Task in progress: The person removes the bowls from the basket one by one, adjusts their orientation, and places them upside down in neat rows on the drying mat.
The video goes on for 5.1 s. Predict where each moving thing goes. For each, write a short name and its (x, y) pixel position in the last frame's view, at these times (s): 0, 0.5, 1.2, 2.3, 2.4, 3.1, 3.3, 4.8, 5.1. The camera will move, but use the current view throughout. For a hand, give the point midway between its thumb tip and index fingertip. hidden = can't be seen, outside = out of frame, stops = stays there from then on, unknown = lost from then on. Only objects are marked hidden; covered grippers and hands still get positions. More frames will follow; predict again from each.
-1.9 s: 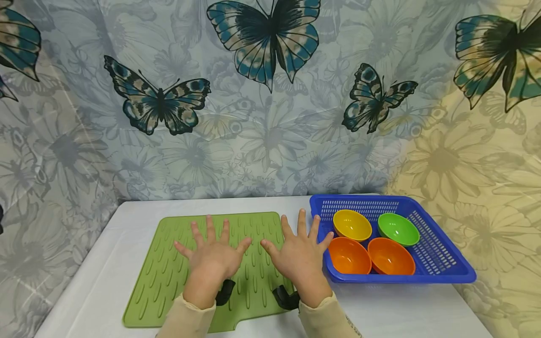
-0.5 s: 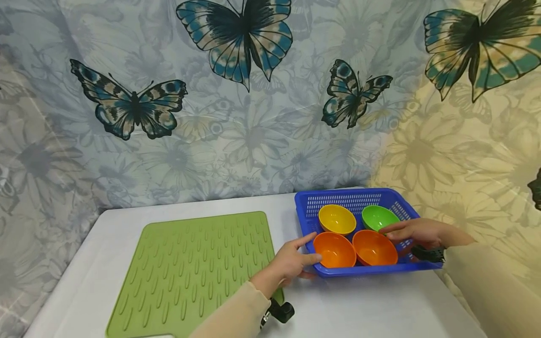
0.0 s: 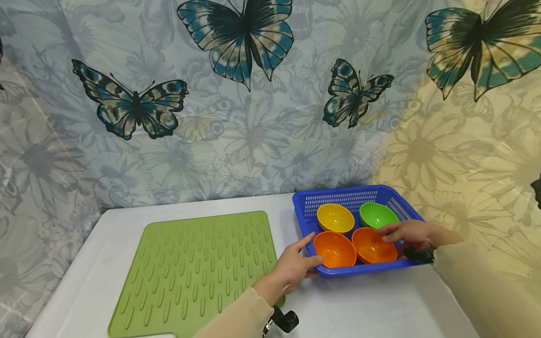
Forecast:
orange plastic bowl: (374, 246) (374, 245) (379, 234) (273, 254) (268, 255) (248, 249) (254, 264) (250, 273) (237, 268)
left hand: (327, 247) (328, 247) (327, 246) (261, 241) (258, 243) (248, 262) (254, 280) (253, 273) (239, 268)
right hand: (388, 240) (395, 243) (396, 232) (294, 247) (290, 247) (295, 229) (293, 232) (263, 257) (247, 257)

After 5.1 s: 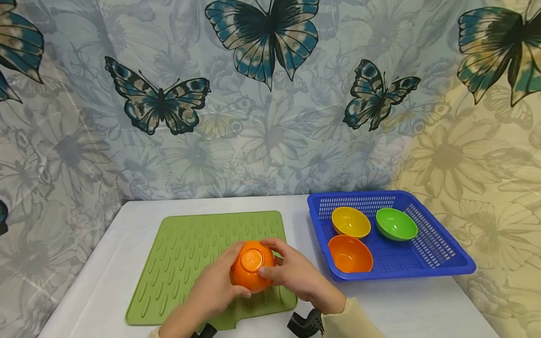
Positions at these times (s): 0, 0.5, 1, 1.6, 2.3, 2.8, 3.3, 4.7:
orange plastic bowl: (253, 267) (204, 233) (178, 224) stops
left hand: (254, 267) (204, 234) (180, 225) stops
right hand: (264, 256) (216, 230) (191, 220) (190, 221) (191, 222) (246, 184) (394, 174) (407, 209)

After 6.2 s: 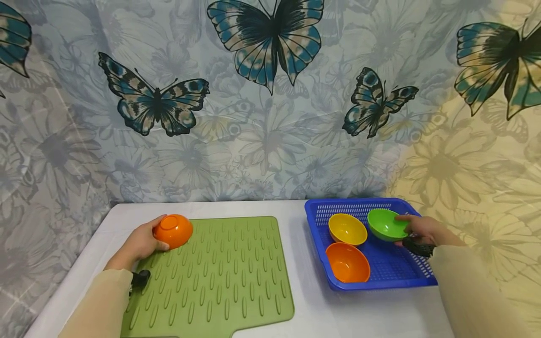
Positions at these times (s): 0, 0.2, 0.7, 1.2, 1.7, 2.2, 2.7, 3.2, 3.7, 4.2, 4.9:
green plastic bowl: (388, 225) (385, 217) (339, 217) (315, 224) (279, 255) (271, 266) (267, 267) (265, 268) (272, 285) (276, 296) (272, 287)
right hand: (410, 226) (398, 220) (359, 214) (334, 222) (299, 248) (291, 261) (287, 260) (297, 249) (289, 262) (288, 273) (288, 267)

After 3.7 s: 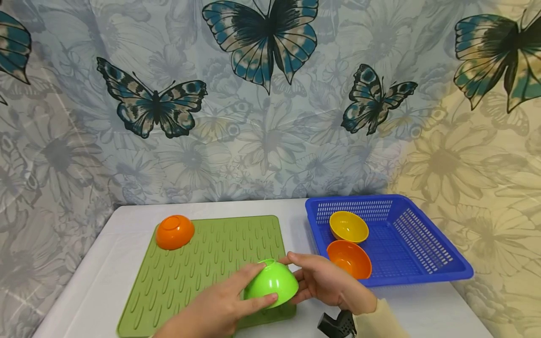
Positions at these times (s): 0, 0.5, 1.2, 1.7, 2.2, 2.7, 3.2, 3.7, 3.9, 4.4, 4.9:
green plastic bowl: (271, 284) (275, 295) (271, 286) (265, 273) (260, 248) (260, 233) stops
left hand: (271, 305) (281, 322) (273, 283) (268, 275) (262, 250) (262, 234) (262, 230) unknown
right hand: (288, 260) (288, 272) (288, 266) (278, 259) (272, 245) (272, 231) (273, 227) (271, 226) (271, 226) (271, 227) (283, 216)

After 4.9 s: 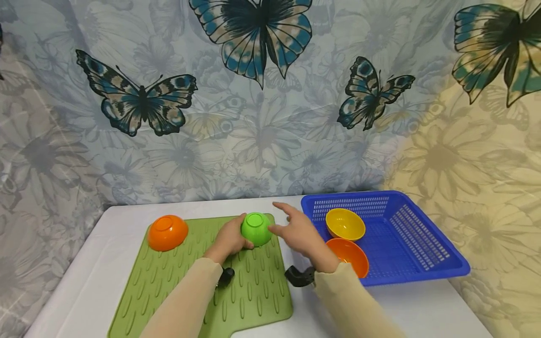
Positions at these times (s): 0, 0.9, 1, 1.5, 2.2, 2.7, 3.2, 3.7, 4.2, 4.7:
yellow plastic bowl: (345, 224) (345, 224) (346, 224) (350, 226) (368, 222) (364, 216) (327, 221) (301, 241) (281, 261) (268, 269)
right hand: (279, 215) (361, 217) (360, 219) (370, 225) (385, 224) (381, 217) (346, 219) (321, 237) (301, 254) (289, 263)

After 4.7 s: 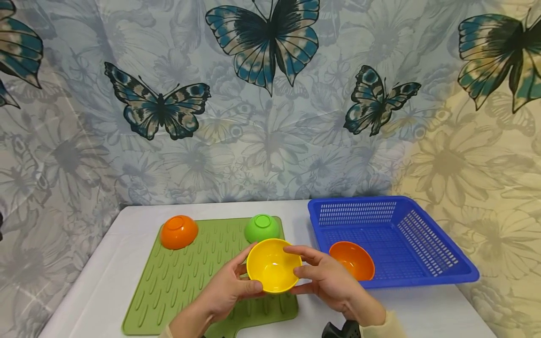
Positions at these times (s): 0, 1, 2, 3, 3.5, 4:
yellow plastic bowl: (274, 266) (261, 279) (275, 307) (268, 282) (256, 286) (225, 288)
left hand: (270, 262) (259, 281) (275, 315) (266, 282) (255, 289) (225, 292)
right hand: (294, 262) (298, 257) (282, 284) (280, 263) (267, 281) (235, 284)

